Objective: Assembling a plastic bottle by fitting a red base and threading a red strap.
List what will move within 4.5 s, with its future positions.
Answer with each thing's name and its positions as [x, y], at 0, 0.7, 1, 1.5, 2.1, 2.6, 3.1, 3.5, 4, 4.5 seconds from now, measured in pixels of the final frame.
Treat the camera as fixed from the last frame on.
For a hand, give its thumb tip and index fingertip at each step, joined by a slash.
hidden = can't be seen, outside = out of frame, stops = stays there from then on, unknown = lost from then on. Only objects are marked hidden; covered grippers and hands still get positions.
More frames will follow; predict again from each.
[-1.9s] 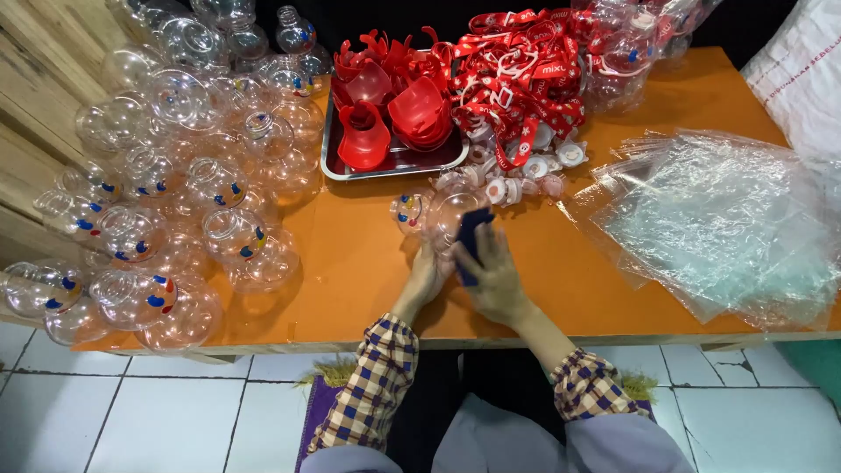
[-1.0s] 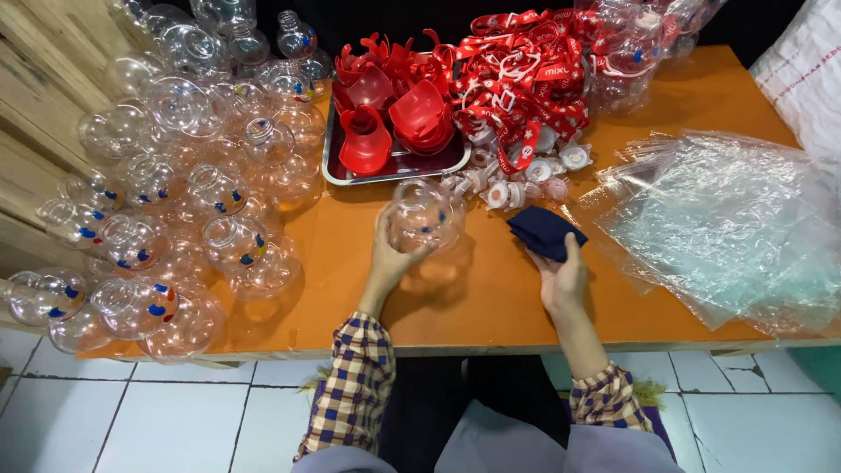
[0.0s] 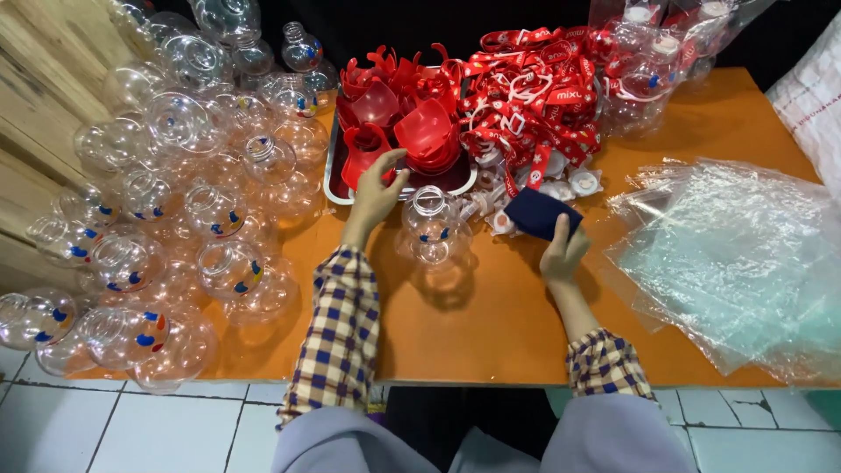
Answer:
folded dark blue cloth: [541, 214] [539, 214] [551, 215] [586, 224] [560, 245] [544, 252] [482, 292] [467, 285] [462, 283] [474, 300]
red plastic base with collar clip: [424, 129] [422, 135] [418, 125] [508, 233] [504, 301] [494, 303] [475, 298] [481, 332] stops
left hand: [407, 172]/[407, 150] [404, 139]/[407, 129] [389, 122]/[393, 109] [499, 261]/[508, 248] [477, 304]/[489, 300] [463, 303]/[470, 273] [472, 307]/[452, 262] [462, 302]/[443, 279] [450, 289]/[443, 285] [456, 293]/[457, 285]
right hand: [567, 214]/[550, 232] [566, 216]/[548, 230] [579, 217]/[558, 225] [608, 235]/[588, 237] [588, 239]/[576, 236] [553, 257]/[559, 249] [478, 301]/[473, 268] [464, 277]/[478, 235] [464, 294]/[469, 254] [472, 294]/[466, 282]

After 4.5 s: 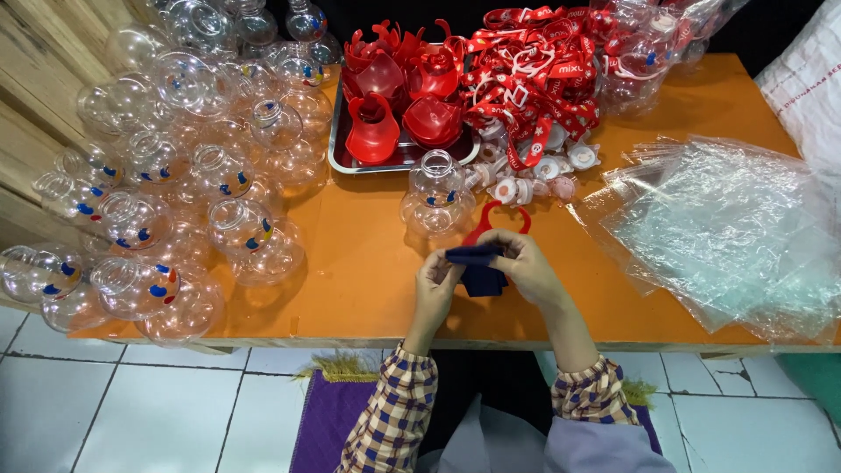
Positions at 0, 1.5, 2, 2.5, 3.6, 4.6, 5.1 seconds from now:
folded dark blue cloth: [478, 267] [526, 240] [497, 269] [504, 279] [510, 260] [492, 272] [478, 261]
red plastic base with collar clip: [497, 233] [498, 250] [501, 244] [502, 249] stops
left hand: [460, 261]/[461, 254] [499, 282]/[471, 236] [487, 280]/[484, 249] [476, 270]/[480, 250] [511, 309]/[479, 231] [485, 296]/[466, 232] [486, 297]/[468, 229]
right hand: [477, 261]/[472, 249] [530, 252]/[518, 228] [485, 293]/[485, 260] [508, 296]/[495, 278] [497, 279]/[501, 255] [490, 285]/[488, 275] [492, 287]/[469, 260]

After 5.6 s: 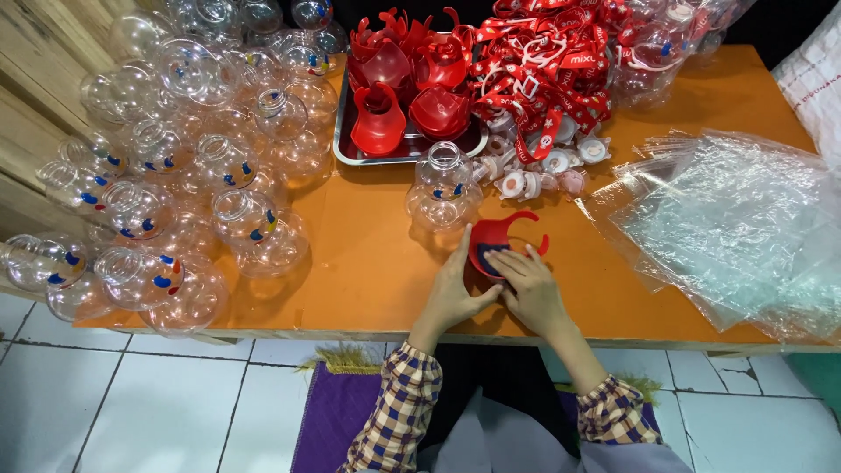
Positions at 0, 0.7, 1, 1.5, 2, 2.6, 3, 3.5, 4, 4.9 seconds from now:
folded dark blue cloth: [493, 259] [491, 267] [495, 247] [494, 247] [511, 271] [506, 272] [482, 259] [503, 234] [480, 253] [473, 271]
left hand: [503, 290]/[472, 221] [506, 287]/[465, 226] [502, 287]/[463, 228] [505, 290]/[466, 229] [509, 292]/[474, 228] [508, 292]/[471, 229] [499, 288]/[461, 228] [502, 287]/[461, 229] [494, 285]/[465, 228] [482, 292]/[461, 236]
right hand: [499, 282]/[485, 258] [492, 285]/[487, 267] [491, 291]/[486, 243] [495, 291]/[485, 241] [519, 288]/[505, 274] [523, 287]/[503, 271] [506, 309]/[476, 257] [497, 294]/[496, 231] [467, 281]/[480, 243] [466, 293]/[465, 267]

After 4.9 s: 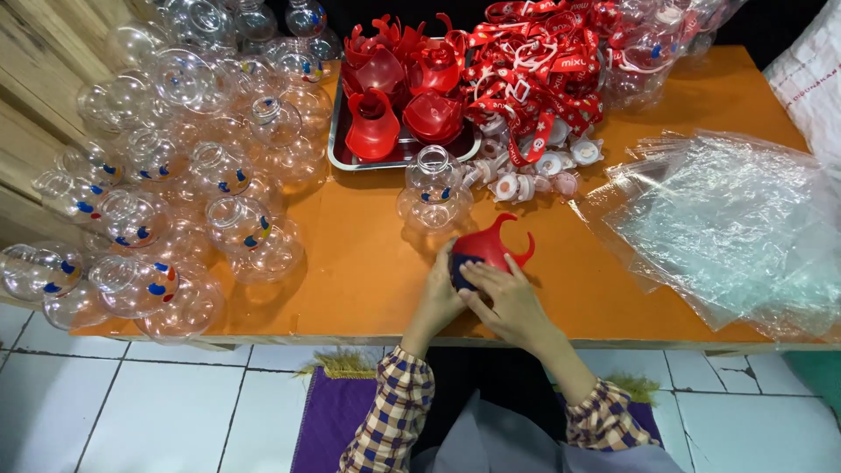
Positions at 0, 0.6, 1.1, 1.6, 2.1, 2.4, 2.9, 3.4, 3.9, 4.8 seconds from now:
folded dark blue cloth: [467, 272] [463, 269] [471, 255] [490, 254] [504, 263] [488, 278] [476, 272] [469, 243] [490, 253] [544, 251]
left hand: [477, 293]/[454, 238] [478, 293]/[455, 237] [484, 286]/[457, 233] [490, 289]/[457, 232] [494, 292]/[458, 232] [495, 292]/[457, 234] [492, 294]/[459, 235] [480, 282]/[456, 234] [493, 286]/[459, 232] [466, 259]/[472, 263]
right hand: [460, 295]/[459, 269] [455, 300]/[454, 264] [458, 281]/[463, 247] [467, 286]/[479, 251] [484, 291]/[495, 261] [488, 306]/[483, 277] [486, 309]/[470, 272] [454, 273]/[463, 235] [467, 284]/[480, 251] [537, 255]/[546, 242]

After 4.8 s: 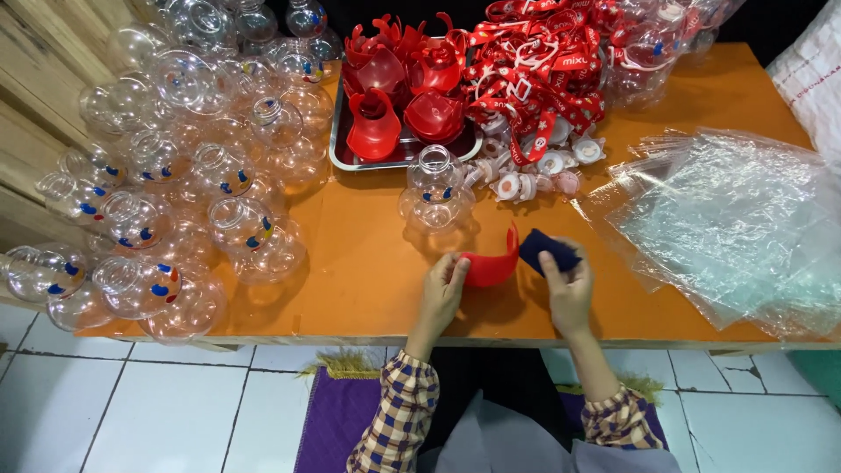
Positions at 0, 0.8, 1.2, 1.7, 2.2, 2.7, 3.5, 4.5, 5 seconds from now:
folded dark blue cloth: [547, 252] [519, 260] [479, 271] [513, 243] [509, 245] [498, 247] [500, 250] [500, 251] [504, 268]
left hand: [469, 259]/[475, 264] [505, 308]/[452, 233] [487, 301]/[462, 241] [506, 311]/[464, 240] [507, 313]/[464, 240] [505, 313]/[466, 243] [512, 315]/[479, 243] [498, 315]/[477, 242] [503, 313]/[475, 242]
right hand: [540, 256]/[549, 243] [520, 266]/[513, 243] [477, 287]/[460, 268] [509, 241]/[501, 247] [511, 247]/[497, 229] [504, 246]/[491, 234] [505, 251]/[497, 234] [492, 266]/[488, 238] [497, 301]/[493, 273]

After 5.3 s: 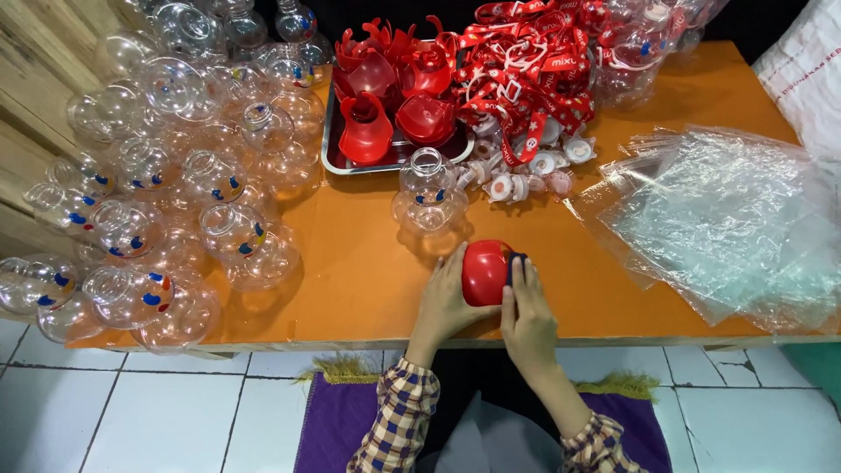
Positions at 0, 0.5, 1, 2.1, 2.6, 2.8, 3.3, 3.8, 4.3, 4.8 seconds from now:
folded dark blue cloth: [516, 268] [514, 261] [485, 272] [479, 268] [526, 249] [523, 237] [509, 247] [501, 243] [496, 255] [489, 264]
red plastic base with collar clip: [488, 272] [488, 271] [492, 264] [493, 263] [498, 271] [511, 276] [504, 284] [499, 281] [489, 280] [496, 260]
left hand: [504, 311]/[467, 243] [505, 310]/[464, 242] [486, 304]/[464, 245] [485, 304]/[465, 245] [507, 318]/[478, 261] [504, 313]/[490, 293] [510, 316]/[490, 258] [504, 312]/[481, 263] [500, 309]/[479, 256] [493, 302]/[467, 252]
right hand: [506, 292]/[511, 261] [517, 272]/[512, 248] [479, 309]/[464, 283] [465, 295]/[457, 267] [520, 265]/[526, 232] [529, 246]/[523, 220] [519, 260]/[507, 239] [510, 250]/[497, 232] [496, 271]/[487, 246] [490, 287]/[475, 268]

